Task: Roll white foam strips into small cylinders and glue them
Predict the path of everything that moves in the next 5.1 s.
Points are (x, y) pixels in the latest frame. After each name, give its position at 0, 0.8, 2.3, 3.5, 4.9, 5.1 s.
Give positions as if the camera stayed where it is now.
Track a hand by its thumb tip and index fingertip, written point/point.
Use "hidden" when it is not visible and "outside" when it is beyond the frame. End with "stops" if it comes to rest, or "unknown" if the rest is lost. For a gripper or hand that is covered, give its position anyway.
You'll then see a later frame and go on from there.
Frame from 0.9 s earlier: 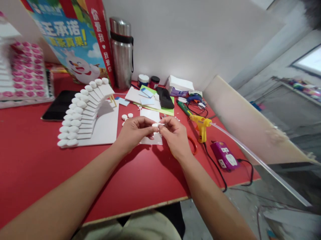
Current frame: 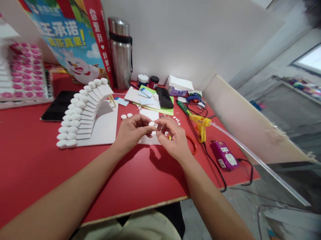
left hand: (159, 128)/(151, 124) (153, 123)/(145, 122) (153, 121)/(151, 123) (156, 124)/(147, 128) (161, 131)/(160, 121) (159, 132)/(162, 120)
right hand: (158, 132)/(154, 126) (152, 138)/(146, 119) unknown

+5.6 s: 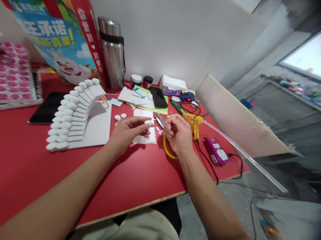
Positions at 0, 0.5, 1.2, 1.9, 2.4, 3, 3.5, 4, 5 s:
scissors with yellow and red handles: (168, 135) (168, 135) (171, 137) (164, 140) (164, 141) (163, 143) (172, 138) (169, 142) (163, 143)
left hand: (153, 124)/(151, 119) (149, 122)/(148, 120) (146, 123)/(146, 120) (151, 125)/(145, 123) (152, 127)/(148, 124) (153, 126)/(145, 125) (150, 125)/(149, 123) stops
right hand: (170, 115)/(171, 123) (167, 131)/(166, 122) (172, 141)/(174, 135) (151, 153)/(160, 131) (151, 154)/(159, 134) (150, 150)/(159, 133) (162, 136)/(167, 133) (157, 148)/(166, 131) (148, 151)/(160, 132)

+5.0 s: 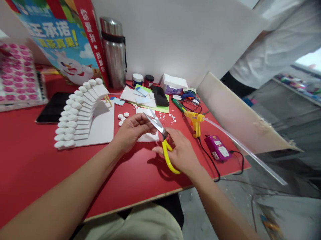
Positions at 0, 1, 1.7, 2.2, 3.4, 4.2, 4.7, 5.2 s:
small white rolled disc: (152, 121) (153, 122) (154, 123) (153, 121) (149, 121) (148, 121) (145, 117) (128, 111)
scissors with yellow and red handles: (166, 141) (165, 142) (170, 140) (173, 134) (179, 132) stops
left hand: (155, 124)/(152, 123) (156, 124)/(151, 124) (157, 124)/(153, 122) (156, 122)/(152, 119) (154, 121)/(153, 121) (151, 124)/(148, 119) (147, 118)/(143, 115) (130, 111)/(130, 111)
right hand: (152, 148)/(162, 130) (155, 145)/(162, 130) (161, 140)/(166, 132) (173, 133)/(174, 129) (150, 119)/(151, 123) (151, 118)/(152, 123) (153, 113)/(153, 119) (166, 106)/(168, 114)

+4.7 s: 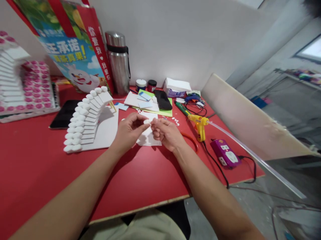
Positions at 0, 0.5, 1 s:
small white rolled disc: (147, 122) (130, 116) hidden
left hand: (149, 123)/(145, 120) (133, 116)/(132, 116) (136, 123)/(137, 125)
right hand: (154, 118)/(154, 123) (167, 110)/(169, 118) (162, 114)/(158, 109)

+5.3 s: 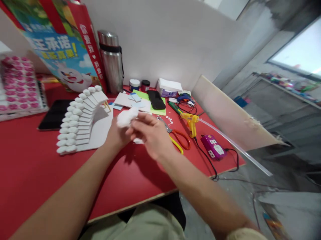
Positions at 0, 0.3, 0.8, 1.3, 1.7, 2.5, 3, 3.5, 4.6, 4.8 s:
crumpled white paper wad: (127, 118) (136, 99) (136, 89) stops
thin white sheet: hidden (143, 125) (143, 125) (143, 125) (143, 125) (143, 125) (143, 125) (143, 125) (144, 126) (155, 116)
left hand: (133, 120)/(134, 125) (134, 123)/(134, 124) (114, 109)/(119, 104) (120, 113)/(126, 108) (122, 113)/(127, 108) (148, 125)/(150, 121) (134, 118)/(135, 124) (130, 114)/(129, 128) (131, 113)/(131, 126) (132, 111)/(133, 113)
right hand: (129, 119)/(134, 117) (140, 104)/(143, 94) (143, 139)/(144, 136) (143, 139)/(143, 135) (149, 128)/(148, 125) (155, 118)/(153, 115) (146, 123)/(144, 120) (139, 141)/(140, 140) (144, 130)/(146, 130) (165, 112)/(164, 114)

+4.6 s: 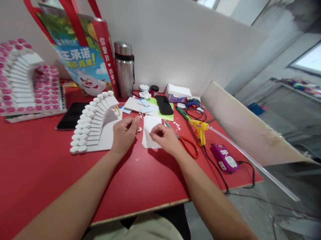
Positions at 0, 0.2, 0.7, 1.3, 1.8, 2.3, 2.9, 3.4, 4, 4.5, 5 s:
thin white sheet: (152, 132) (164, 123) (159, 135) (158, 134) (159, 133) (159, 133) (162, 136) (162, 139) (160, 137) stops
left hand: (139, 118)/(138, 130) (140, 116)/(142, 117) (152, 129)/(147, 112) (150, 124)/(146, 125) (145, 124)/(147, 123) (146, 123)/(146, 124) (150, 124)/(150, 122) (151, 125)/(151, 125) (152, 125)/(149, 129) (150, 127)/(153, 123) (152, 128)/(152, 126)
right hand: (151, 135)/(153, 135) (173, 118)/(172, 120) (176, 112)/(165, 122) (160, 129)/(156, 121) (161, 126)/(157, 122) (162, 126)/(158, 125) (160, 127)/(155, 120) (161, 128)/(156, 128) (155, 128)/(155, 129) (160, 129)/(158, 124) (161, 130)/(156, 122)

